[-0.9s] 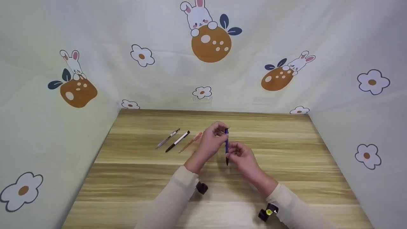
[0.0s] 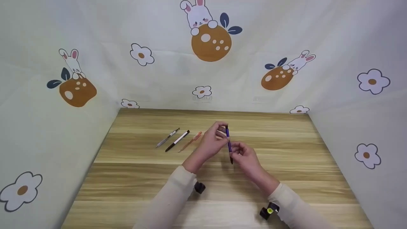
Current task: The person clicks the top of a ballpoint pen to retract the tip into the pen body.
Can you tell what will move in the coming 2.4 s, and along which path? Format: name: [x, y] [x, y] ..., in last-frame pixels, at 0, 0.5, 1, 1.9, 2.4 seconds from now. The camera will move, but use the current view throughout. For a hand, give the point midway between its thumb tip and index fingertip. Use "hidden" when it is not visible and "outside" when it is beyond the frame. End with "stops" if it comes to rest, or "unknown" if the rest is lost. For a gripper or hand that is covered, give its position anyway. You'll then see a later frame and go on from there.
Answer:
left hand: [226, 134] [222, 135] [215, 136] [209, 135] unknown
right hand: [227, 152] [230, 151] [233, 152] [236, 149] [236, 149]

